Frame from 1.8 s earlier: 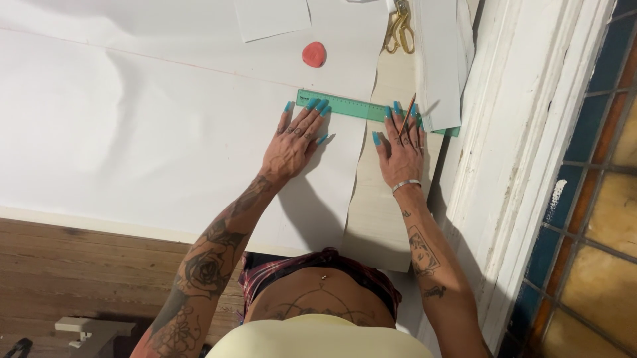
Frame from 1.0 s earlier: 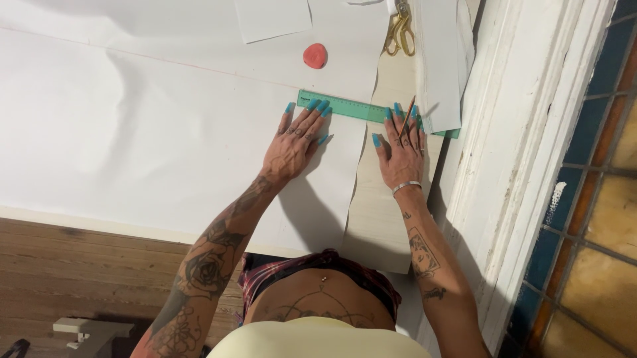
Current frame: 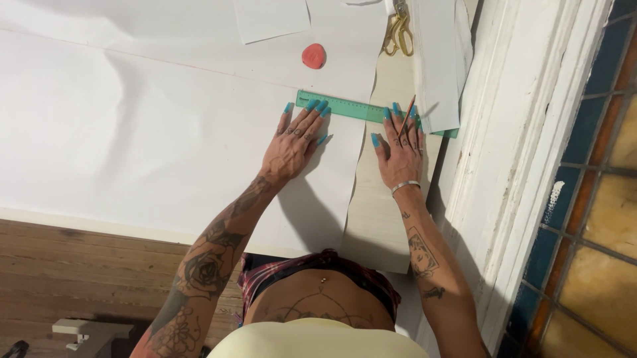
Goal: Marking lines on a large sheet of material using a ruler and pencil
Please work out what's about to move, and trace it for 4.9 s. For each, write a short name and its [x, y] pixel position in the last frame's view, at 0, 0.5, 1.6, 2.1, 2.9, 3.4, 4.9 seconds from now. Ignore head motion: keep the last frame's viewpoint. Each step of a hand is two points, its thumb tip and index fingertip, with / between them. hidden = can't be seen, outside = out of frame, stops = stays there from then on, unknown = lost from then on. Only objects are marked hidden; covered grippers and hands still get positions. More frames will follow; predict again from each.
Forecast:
green plastic ruler: [377, 114] [371, 150] [351, 271] [347, 276] stops
thin brown pencil: [406, 117] [399, 153] [376, 272] [374, 278] [369, 276] stops
left hand: [321, 139]/[326, 114] [311, 174]/[317, 153] [298, 295]/[303, 282] [294, 300]/[300, 289] [289, 297]/[295, 287] stops
right hand: [376, 142]/[386, 118] [370, 173]/[376, 152] [356, 284]/[359, 269] [355, 291]/[357, 275] stops

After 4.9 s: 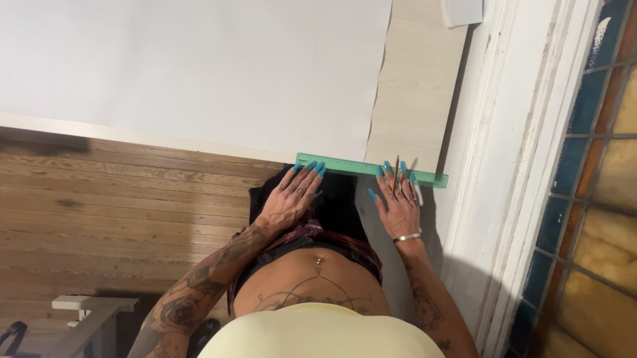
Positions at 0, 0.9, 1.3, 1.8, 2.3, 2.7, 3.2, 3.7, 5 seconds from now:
green plastic ruler: [371, 170] [371, 171] [370, 170] [370, 171] [370, 168] [378, 96] [399, 5] outside outside
thin brown pencil: [396, 174] [396, 175] [395, 175] [395, 175] [395, 171] [402, 93] outside [417, 5] outside
left hand: [317, 192]/[325, 175] [317, 193]/[325, 175] [327, 191]/[336, 176] [319, 186]/[338, 171] [327, 187]/[336, 168] [334, 117]/[343, 86] [344, 40]/[350, 8] [351, 24]/outside [349, 20]/outside
right hand: [376, 196]/[378, 176] [376, 196]/[378, 177] [376, 197]/[378, 178] [376, 197]/[378, 178] [375, 193]/[377, 172] [382, 118]/[382, 96] [402, 30]/[404, 6] [387, 30]/[394, 2] [390, 23]/outside

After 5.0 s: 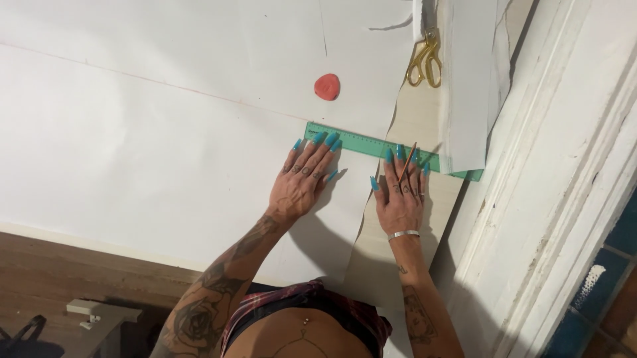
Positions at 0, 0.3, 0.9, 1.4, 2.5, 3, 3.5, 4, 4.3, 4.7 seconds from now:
green plastic ruler: [392, 151] [393, 152] [393, 151] [394, 151] [395, 151] [395, 152] [394, 152] [393, 154] [391, 163] [389, 172]
thin brown pencil: [407, 164] [408, 163] [408, 164] [408, 163] [409, 164] [409, 164] [409, 164] [410, 165] [407, 173] [406, 181]
left hand: [331, 176]/[334, 149] [332, 176]/[335, 149] [331, 176]/[334, 149] [331, 175]/[335, 149] [329, 173]/[336, 151] [328, 174]/[337, 151] [328, 173]/[337, 151] [326, 177]/[335, 154] [325, 185]/[333, 163] [326, 195]/[331, 173]
right hand: [374, 182]/[387, 159] [374, 182]/[387, 158] [375, 182]/[387, 160] [375, 182]/[387, 159] [375, 181]/[388, 158] [376, 182]/[389, 160] [376, 183]/[389, 160] [375, 183]/[390, 160] [373, 190]/[387, 168] [371, 196]/[385, 176]

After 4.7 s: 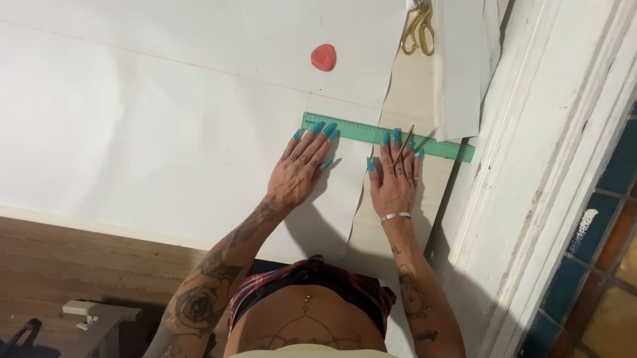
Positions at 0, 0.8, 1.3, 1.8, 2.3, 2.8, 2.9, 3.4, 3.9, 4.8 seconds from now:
green plastic ruler: [387, 137] [386, 146] [385, 150] [384, 151] [384, 153] [383, 156] [383, 156] [382, 159] [383, 161] [381, 167]
thin brown pencil: [403, 146] [401, 155] [399, 159] [399, 161] [398, 163] [398, 165] [398, 166] [396, 168] [398, 170] [395, 173]
left hand: [325, 164]/[330, 140] [325, 170]/[331, 146] [323, 175]/[329, 150] [323, 177]/[329, 152] [323, 179]/[328, 154] [323, 182]/[328, 157] [323, 182]/[328, 158] [323, 185]/[328, 162] [328, 189]/[330, 163] [324, 283]/[348, 277]
right hand: [370, 164]/[383, 143] [369, 173]/[379, 151] [367, 176]/[378, 155] [367, 178]/[378, 158] [367, 180]/[378, 160] [367, 182]/[378, 162] [368, 183]/[379, 163] [366, 186]/[378, 167] [365, 186]/[378, 166] [367, 190]/[374, 173]

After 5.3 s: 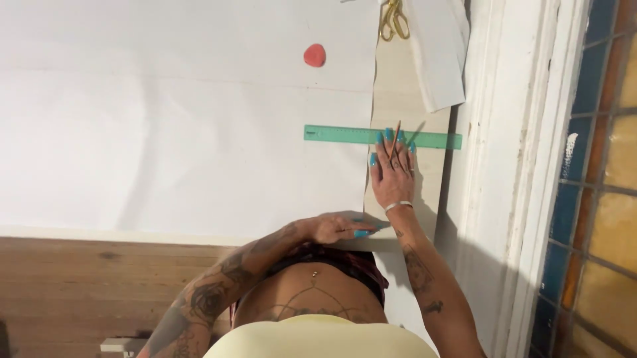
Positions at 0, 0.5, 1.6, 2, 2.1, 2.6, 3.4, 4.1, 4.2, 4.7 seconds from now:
green plastic ruler: [383, 137] [382, 135] [379, 95] stops
thin brown pencil: [395, 141] [395, 141] [395, 99] [396, 98] [396, 99] [396, 100] stops
left hand: [356, 234]/[372, 230] [328, 184]/[333, 160] [321, 129]/[322, 104] stops
right hand: [372, 161]/[375, 143] [372, 154]/[375, 134] [370, 122]/[375, 101] stops

